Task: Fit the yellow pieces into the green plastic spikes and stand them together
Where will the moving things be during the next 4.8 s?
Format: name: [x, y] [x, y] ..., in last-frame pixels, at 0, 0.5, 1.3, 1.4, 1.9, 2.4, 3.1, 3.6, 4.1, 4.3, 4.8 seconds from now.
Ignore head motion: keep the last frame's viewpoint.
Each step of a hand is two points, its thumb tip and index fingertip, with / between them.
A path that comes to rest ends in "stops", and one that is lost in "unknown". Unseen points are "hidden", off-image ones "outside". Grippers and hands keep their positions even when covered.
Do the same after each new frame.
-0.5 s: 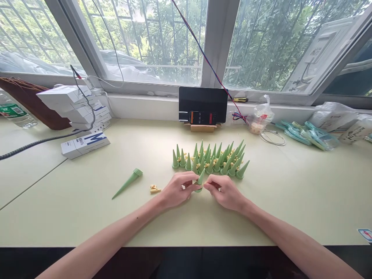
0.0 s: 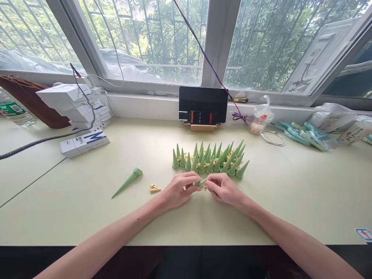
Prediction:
green plastic spike: [201, 184] [200, 180] [200, 179] [197, 179] [189, 173] [188, 171] [188, 167] stops
small yellow plastic valve piece: [205, 188] [203, 185] [202, 184] [200, 184] [194, 178] stops
small yellow plastic pin: hidden hidden hidden hidden hidden [200, 185] [200, 183] [201, 182] [202, 181] [203, 175] [205, 172]
left hand: [202, 187]/[203, 188] [202, 186]/[199, 190] [201, 184]/[197, 188] [198, 185]/[194, 186] [190, 180]/[183, 183] [190, 179]/[187, 182] [195, 184]/[193, 188] [196, 183]/[194, 188] [196, 183]/[192, 190] [189, 171]/[179, 184] [192, 175]/[180, 181]
right hand: [204, 181]/[208, 191] [204, 183]/[209, 193] [203, 183]/[208, 192] [204, 182]/[206, 191] [200, 184]/[196, 183] [201, 185]/[200, 187] [205, 180]/[204, 187] [202, 183]/[199, 182] [202, 182]/[200, 184] [206, 176]/[204, 178] [208, 174]/[206, 175]

